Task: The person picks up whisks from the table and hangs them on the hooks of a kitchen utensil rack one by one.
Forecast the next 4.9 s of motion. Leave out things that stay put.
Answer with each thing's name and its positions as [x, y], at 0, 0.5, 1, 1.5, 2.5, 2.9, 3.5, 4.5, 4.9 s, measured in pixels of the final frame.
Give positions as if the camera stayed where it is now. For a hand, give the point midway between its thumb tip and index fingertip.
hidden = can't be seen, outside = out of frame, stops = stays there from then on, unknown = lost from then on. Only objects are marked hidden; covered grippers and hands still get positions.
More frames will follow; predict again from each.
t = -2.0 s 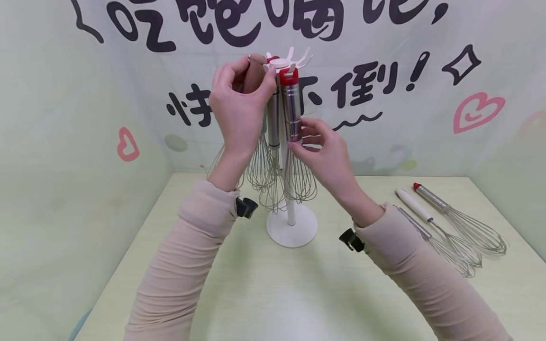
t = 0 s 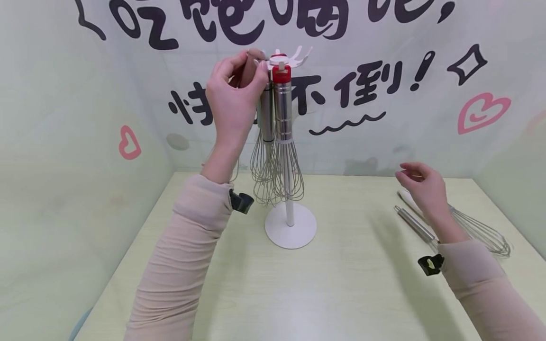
all-steel whisk with hanging loop: [430, 238] [430, 238] [430, 238] [430, 238] [426, 234] [425, 235] [426, 235] [409, 210] [398, 198]
left hand: [250, 59] [248, 59] [264, 63] [270, 62] [268, 65] [267, 65] [266, 66] [258, 62] [257, 62]
right hand: [390, 169] [402, 187] [406, 200] [407, 208] [406, 221] [407, 225] [409, 226] [391, 201] [384, 187]

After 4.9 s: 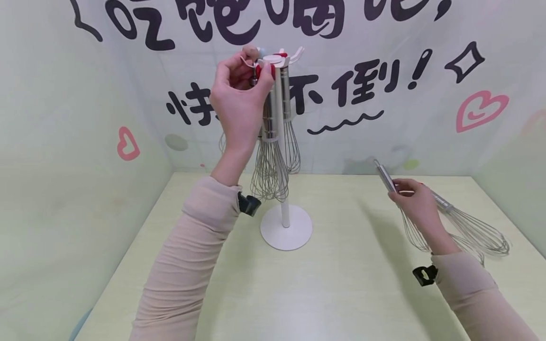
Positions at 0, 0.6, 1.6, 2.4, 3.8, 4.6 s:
all-steel whisk with hanging loop: [396, 197] [383, 171] [347, 137] [330, 128] [315, 128] [303, 131]
right hand: [382, 186] [370, 159] [333, 124] [314, 112] [300, 111] [292, 116]

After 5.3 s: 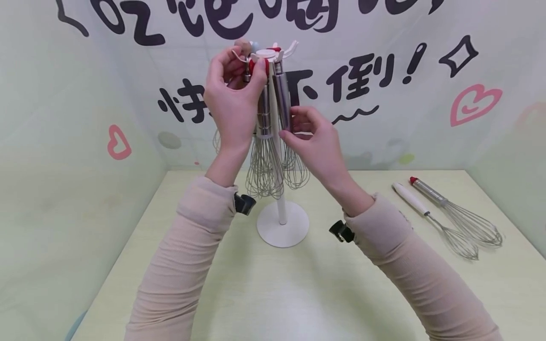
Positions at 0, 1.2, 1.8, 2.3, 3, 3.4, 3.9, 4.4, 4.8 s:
right hand: [277, 122] [289, 132] [349, 153] [387, 171] [413, 192] [417, 196] [416, 200] [412, 203] [411, 204]

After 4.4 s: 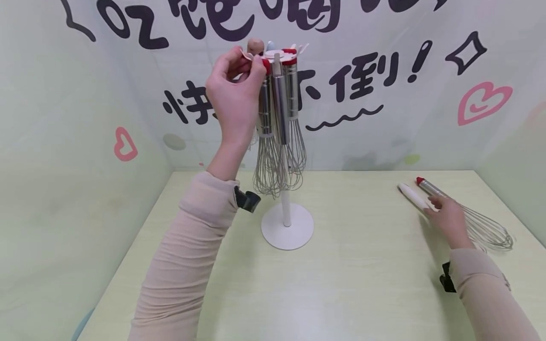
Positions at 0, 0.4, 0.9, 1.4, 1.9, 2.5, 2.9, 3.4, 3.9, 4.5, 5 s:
white-handled whisk: [429, 211] [429, 211] [430, 211] [429, 212] [430, 214] [433, 209] [424, 193] [408, 174] [391, 158] [377, 144] [364, 129]
left hand: [245, 54] [249, 53] [252, 53] [251, 53] [247, 52] [264, 58] stops
right hand: [418, 204] [417, 205] [417, 207] [416, 210] [417, 212] [418, 202] [409, 185] [394, 165] [380, 151] [364, 137] [350, 119]

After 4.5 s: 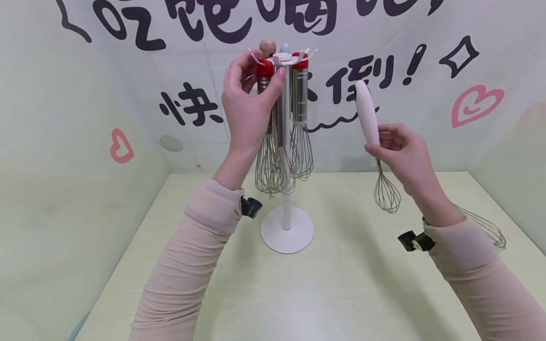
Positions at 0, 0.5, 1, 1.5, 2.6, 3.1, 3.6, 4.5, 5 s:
white-handled whisk: [375, 145] [362, 130] [347, 122] [340, 122] [334, 127] [319, 133] [315, 137] stops
right hand: [361, 138] [347, 121] [332, 113] [324, 109] [318, 115] [305, 123] [301, 127] [337, 126] [350, 133]

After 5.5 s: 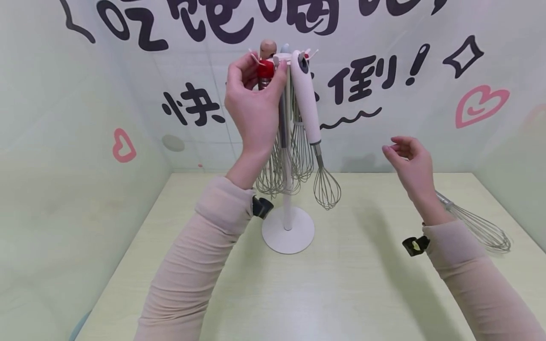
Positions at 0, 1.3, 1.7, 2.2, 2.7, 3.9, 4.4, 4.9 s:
red-capped steel whisk: [450, 206] [450, 206] [450, 206] [450, 206] [450, 206] hidden [432, 193] [420, 172]
right hand: [378, 144] [434, 181] [441, 188] [442, 194] [440, 197] unknown

